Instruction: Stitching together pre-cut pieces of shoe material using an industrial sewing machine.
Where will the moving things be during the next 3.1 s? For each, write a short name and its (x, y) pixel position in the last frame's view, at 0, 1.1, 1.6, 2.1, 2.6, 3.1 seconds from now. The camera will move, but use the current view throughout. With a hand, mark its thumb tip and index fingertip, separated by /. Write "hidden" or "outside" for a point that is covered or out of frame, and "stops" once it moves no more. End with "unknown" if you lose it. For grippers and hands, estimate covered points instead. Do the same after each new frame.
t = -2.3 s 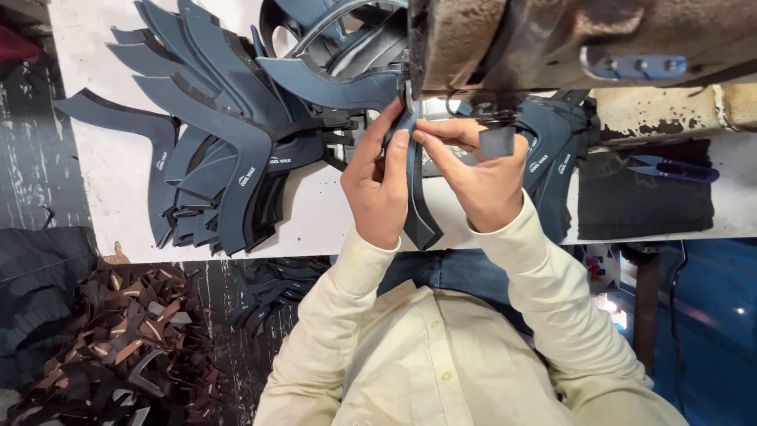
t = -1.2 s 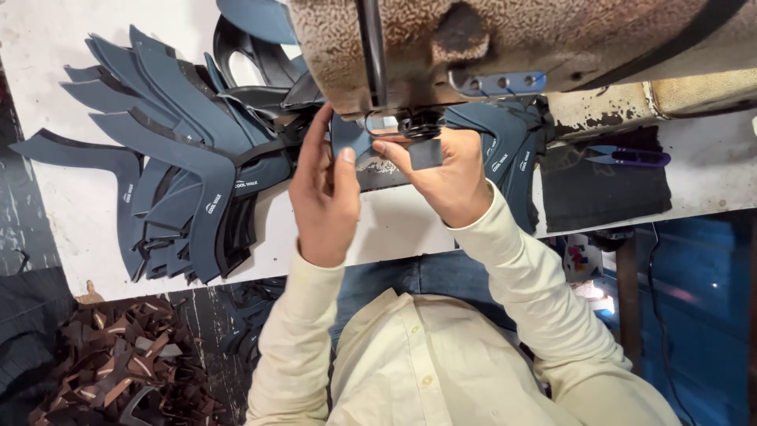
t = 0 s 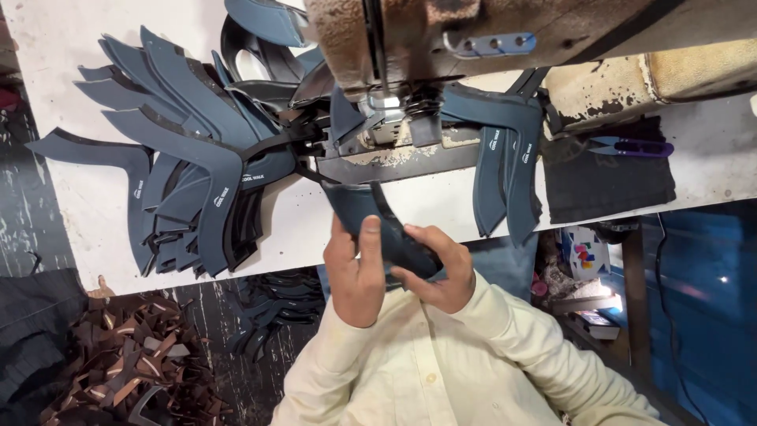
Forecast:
blue curved shoe panel: (388, 234) (362, 143) (357, 146) (354, 140) (351, 138) (347, 107)
left hand: (376, 223)/(377, 209) (366, 152)/(342, 108) (366, 172)/(334, 123) (381, 224)/(350, 181) (348, 176)/(329, 129) (342, 123)/(327, 69)
right hand: (403, 269)/(414, 223) (386, 148)/(381, 131) (385, 142)/(393, 134) (383, 146)/(378, 128) stops

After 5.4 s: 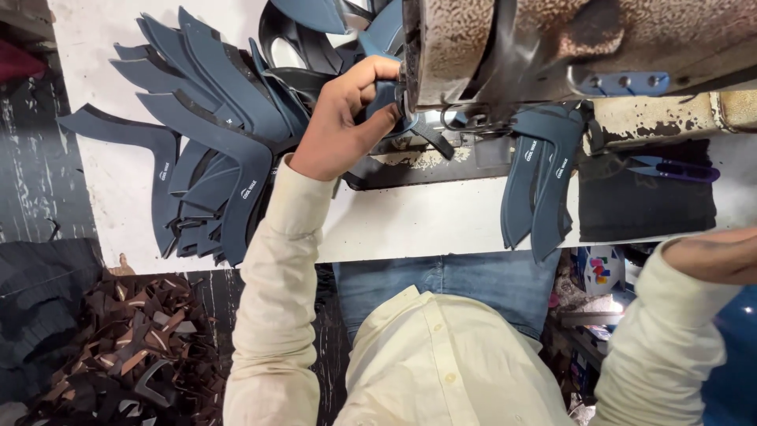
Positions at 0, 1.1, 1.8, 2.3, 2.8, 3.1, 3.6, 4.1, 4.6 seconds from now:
blue curved shoe panel: (384, 101) (388, 140) (391, 141) (395, 139) (407, 111) (386, 114) stops
blue curved shoe panel: (561, 130) (561, 130) (561, 130) (561, 130) (561, 130) (561, 130) (522, 122) (524, 128) (421, 239)
bunch of stitched blue shoe panels: (313, 38) (313, 38) (313, 38) (313, 38) (313, 38) (300, 11) hidden hidden hidden
left hand: (399, 109)/(411, 84) (392, 152)/(386, 113) (414, 205)/(375, 155) (387, 181)/(362, 136) (376, 109)/(391, 78) outside (370, 180)/(362, 159) (389, 232)/(389, 212) (418, 226)/(424, 201)
right hand: (754, 243)/(739, 215) (418, 151)/(419, 133) (420, 148)/(417, 135) (421, 152)/(418, 136) (504, 156)/(504, 147) (545, 191)/(550, 179) (524, 134)/(534, 101) (527, 149)/(535, 119) (428, 269)/(446, 232)

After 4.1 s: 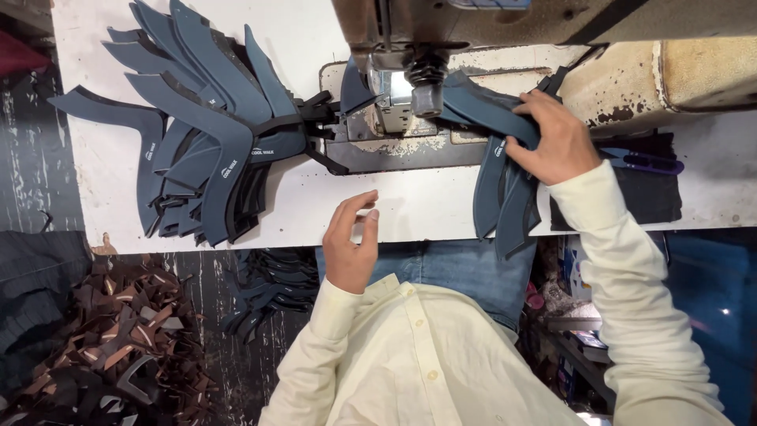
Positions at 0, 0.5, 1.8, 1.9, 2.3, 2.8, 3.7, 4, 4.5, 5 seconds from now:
blue curved shoe panel: (511, 122) (403, 221) (366, 118) (367, 115) (365, 106) (367, 107) (355, 69) (348, 49) (352, 69) (338, 35)
left hand: (372, 213)/(373, 193) (397, 202)/(404, 178) (358, 159)/(331, 105) (353, 156)/(332, 103) (350, 138)/(329, 82) (349, 140)/(329, 81) (343, 70)/(331, 9) (343, 48)/outside (357, 77)/(356, 51) (355, 53)/(358, 30)
right hand: (511, 141)/(520, 111) (407, 248)/(425, 211) (380, 110)/(377, 93) (380, 110)/(377, 93) (383, 107)/(396, 89) (385, 108)/(386, 89) (377, 104)/(376, 86) (385, 101)/(393, 106) (520, 96)/(525, 80) (756, 183)/(748, 159)

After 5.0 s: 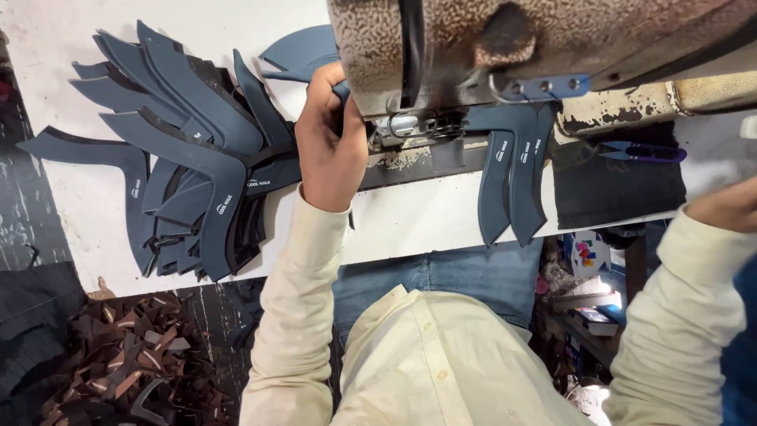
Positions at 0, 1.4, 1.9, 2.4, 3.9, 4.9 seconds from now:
blue curved shoe panel: (337, 80) (349, 106) (342, 101) (349, 109) (369, 149) (355, 124)
left hand: (360, 101)/(361, 79) (359, 124)/(367, 100) (358, 124)/(369, 95) (368, 127)/(362, 122) (390, 218)/(352, 172) (341, 164)/(348, 140)

